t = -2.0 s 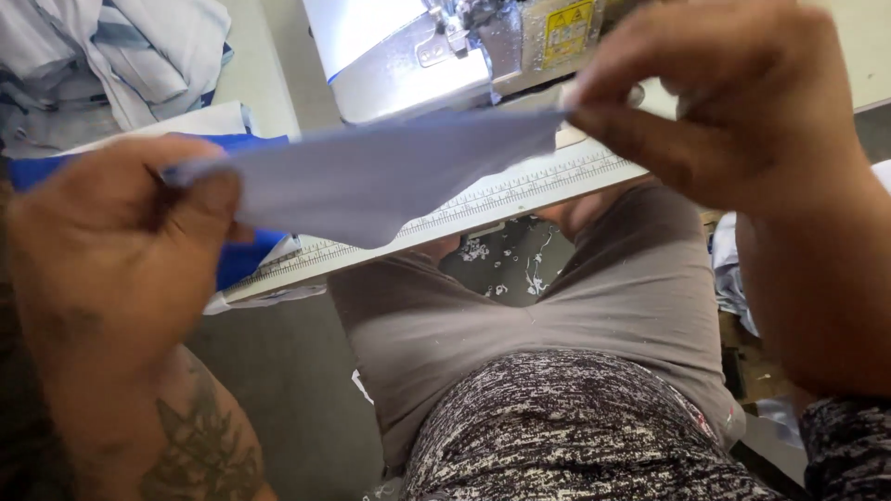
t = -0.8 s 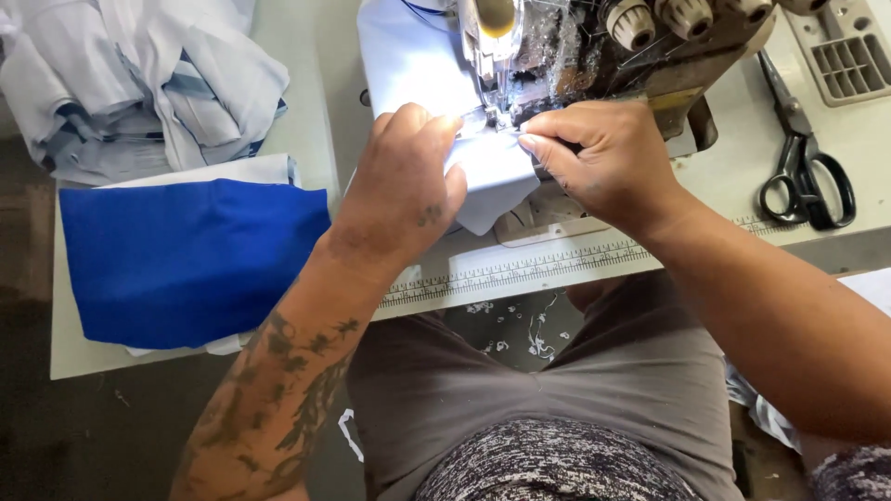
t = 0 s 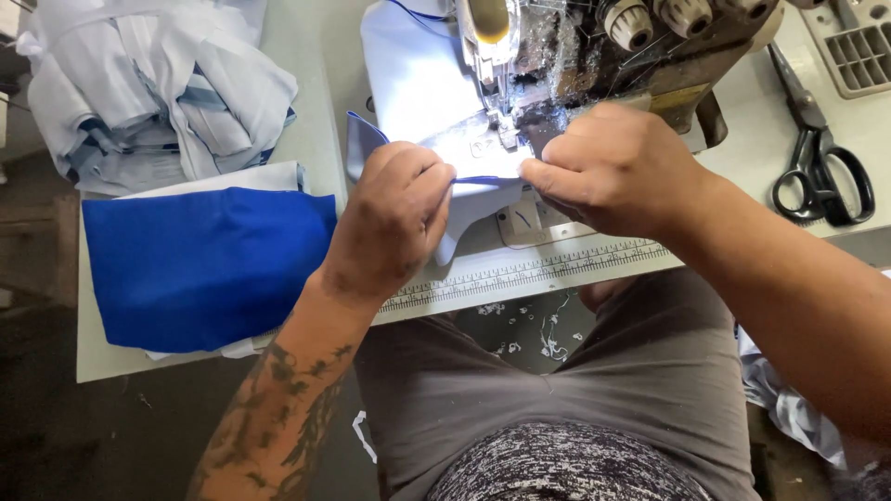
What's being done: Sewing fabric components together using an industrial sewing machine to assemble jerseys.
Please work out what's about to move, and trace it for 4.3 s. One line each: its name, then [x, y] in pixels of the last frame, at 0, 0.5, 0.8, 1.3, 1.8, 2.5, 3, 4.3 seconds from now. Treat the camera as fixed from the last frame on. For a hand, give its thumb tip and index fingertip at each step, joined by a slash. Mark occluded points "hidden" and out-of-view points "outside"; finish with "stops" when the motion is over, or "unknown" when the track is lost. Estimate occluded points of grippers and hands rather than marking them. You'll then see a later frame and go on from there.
blue and white fabric panel: [473, 202] [474, 198] [471, 202] [472, 199] [477, 199] [498, 170] [502, 168] [512, 180]
left hand: [452, 183]/[451, 175] [450, 182]/[445, 182] [447, 176]/[436, 200] [444, 186]/[443, 189] [444, 189]/[447, 190] [497, 224]/[503, 175] [494, 200]/[499, 149] [491, 189]/[498, 147]
right hand: [541, 168]/[539, 171] [539, 161]/[535, 162] [545, 159]/[532, 164] [538, 159]/[542, 168] [543, 159]/[532, 161] [566, 180]/[540, 160] [561, 185]/[524, 152] [507, 220]/[534, 174]

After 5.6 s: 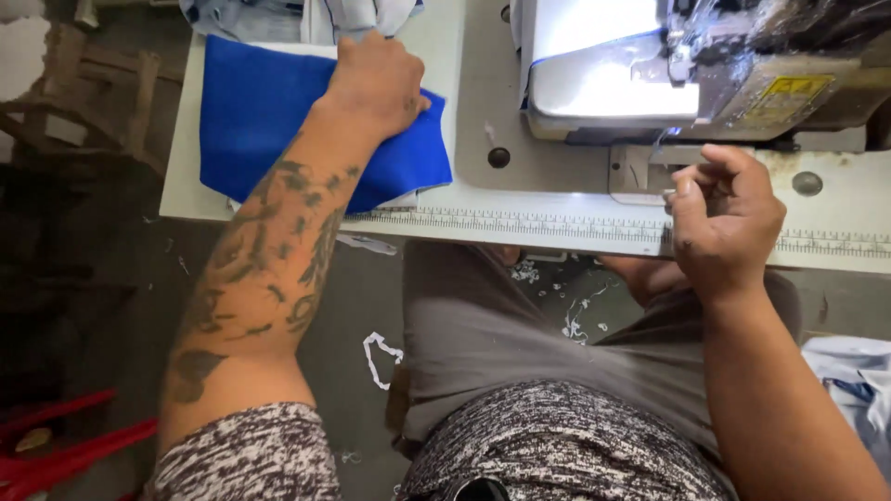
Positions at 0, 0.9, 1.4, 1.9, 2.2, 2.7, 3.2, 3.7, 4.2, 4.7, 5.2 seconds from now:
blue and white fabric panel: [285, 125] [382, 210] [757, 324] [667, 267] [763, 284] [842, 328] [823, 322] [764, 218] outside [672, 158] [710, 53]
left hand: [427, 100]/[404, 84] [554, 277]/[541, 273] [552, 306]/[562, 298] [499, 206]/[481, 224] [732, 309]/[778, 302] [791, 314]/[799, 287] [775, 334]/[747, 313] [516, 176]/[517, 166] [484, 32]/[466, 23] [471, 130]/[467, 123] [605, 87]/[619, 52]
right hand: [691, 180]/[703, 152] [565, 285]/[562, 243] unknown

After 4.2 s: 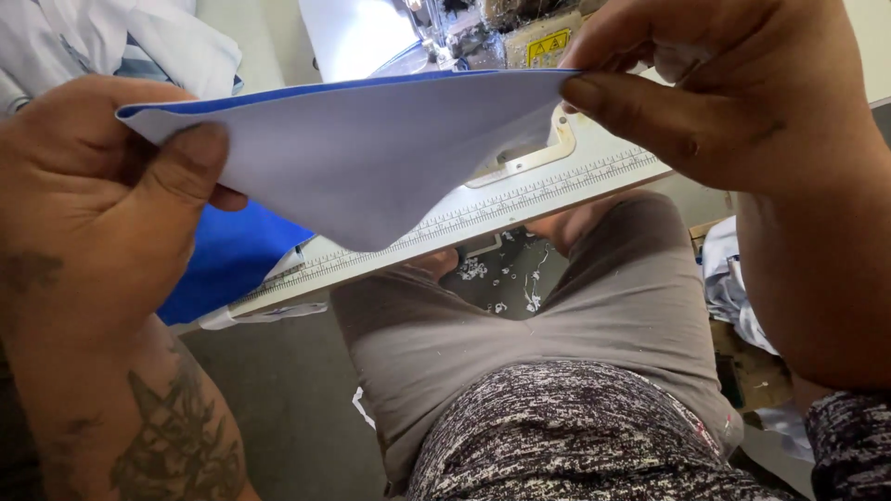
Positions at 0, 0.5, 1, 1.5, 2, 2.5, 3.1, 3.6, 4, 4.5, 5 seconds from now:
blue and white fabric panel: [369, 153] [388, 190] [428, 103] [417, 109] [412, 116] [412, 117] [431, 90] [444, 94] [448, 93] [450, 105] [450, 102]
left hand: [220, 121]/[210, 116] [283, 191]/[285, 185] [410, 104]/[407, 72] [376, 92]/[383, 98] [388, 108]/[388, 112] [388, 106]/[380, 127] [435, 126]/[443, 99] [433, 124]/[440, 81] [439, 129]/[438, 82] [432, 106]/[424, 88] [437, 114]/[428, 89]
right hand: [567, 86]/[581, 82] [525, 151]/[529, 143] [470, 79]/[468, 86] [471, 69]/[471, 79] [486, 79]/[469, 91] [489, 84]/[471, 94] [524, 118]/[484, 84] [513, 120]/[471, 74] [495, 136]/[484, 66] [456, 151]/[496, 69] [461, 150]/[458, 139]

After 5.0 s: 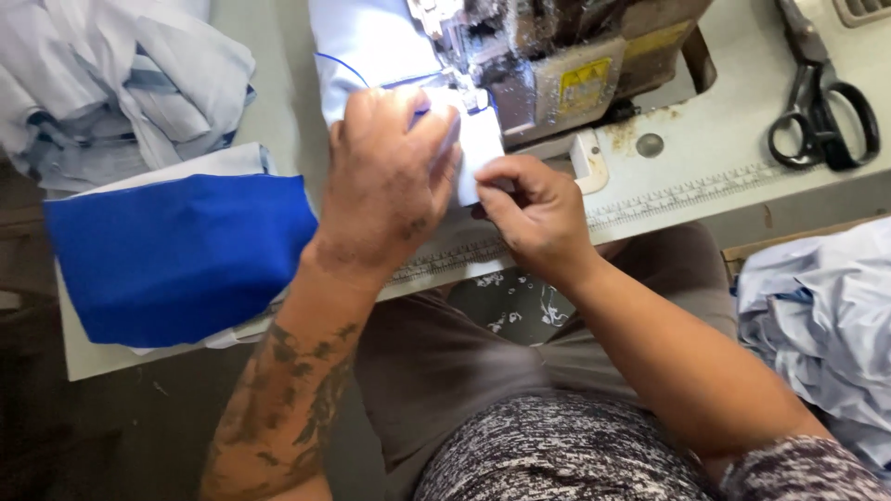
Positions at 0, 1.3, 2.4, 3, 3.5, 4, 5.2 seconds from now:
blue and white fabric panel: [471, 146] [373, 66] stops
blue and white fabric panel: [174, 257] [149, 258] [195, 316] [576, 323] [541, 259] [623, 331] [546, 333]
left hand: [457, 150]/[448, 123] [292, 178]/[272, 172] [402, 316]/[389, 311] [427, 328]/[430, 309] [446, 298]/[443, 319] [594, 322]/[611, 245] [438, 307]/[437, 307]
right hand: [481, 187]/[479, 176] [555, 174]/[560, 140] [435, 316]/[399, 243] unknown

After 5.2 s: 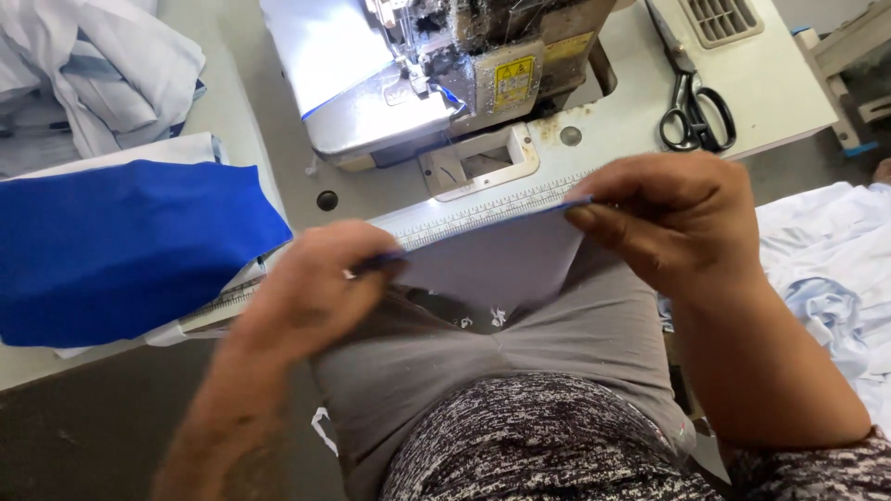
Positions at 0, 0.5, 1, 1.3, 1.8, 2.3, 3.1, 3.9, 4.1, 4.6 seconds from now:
blue and white fabric panel: [494, 257] [351, 163] [339, 139] [376, 217] [415, 126] [408, 123] [395, 139] [395, 143] [400, 144] [412, 122]
left hand: [397, 268]/[395, 269] [189, 107]/[178, 97] [144, 97]/[112, 67] [251, 215]/[256, 209] [378, 126]/[376, 86] [362, 120]/[364, 103] [362, 126]/[359, 140] [367, 145]/[361, 134] [376, 151]/[370, 138] [419, 172]/[423, 120]
right hand: [569, 219]/[578, 200] [561, 115]/[572, 108] [570, 101]/[579, 91] [513, 175]/[524, 174] [451, 97]/[450, 109] [441, 85]/[440, 91] [461, 95]/[452, 102] [469, 99]/[450, 111] [464, 102]/[454, 109] [493, 131]/[459, 95]

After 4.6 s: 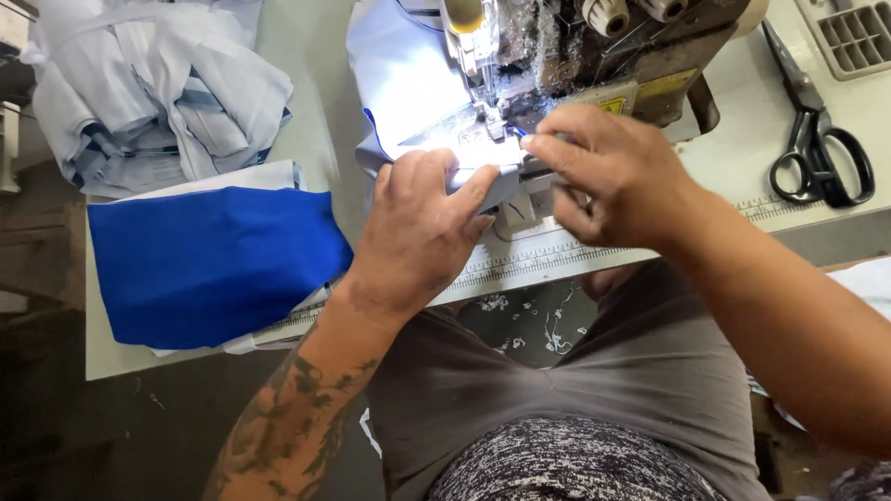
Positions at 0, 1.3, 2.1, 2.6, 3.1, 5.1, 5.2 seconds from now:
blue and white fabric panel: [480, 170] [511, 161] [508, 159] [410, 56] [360, 151] stops
blue and white fabric panel: [212, 267] [212, 267] [212, 267] [212, 267] [212, 267] [575, 360] [527, 355]
left hand: [483, 217]/[492, 168] [484, 201]/[481, 146] [484, 199]/[486, 145] [459, 118]/[462, 76] [301, 159]/[284, 151] [352, 295]/[353, 292] [352, 271]/[350, 281]
right hand: [566, 180]/[532, 144] [502, 219]/[540, 115] [508, 211]/[505, 205] [503, 189]/[497, 160] [562, 214]/[567, 186] unknown

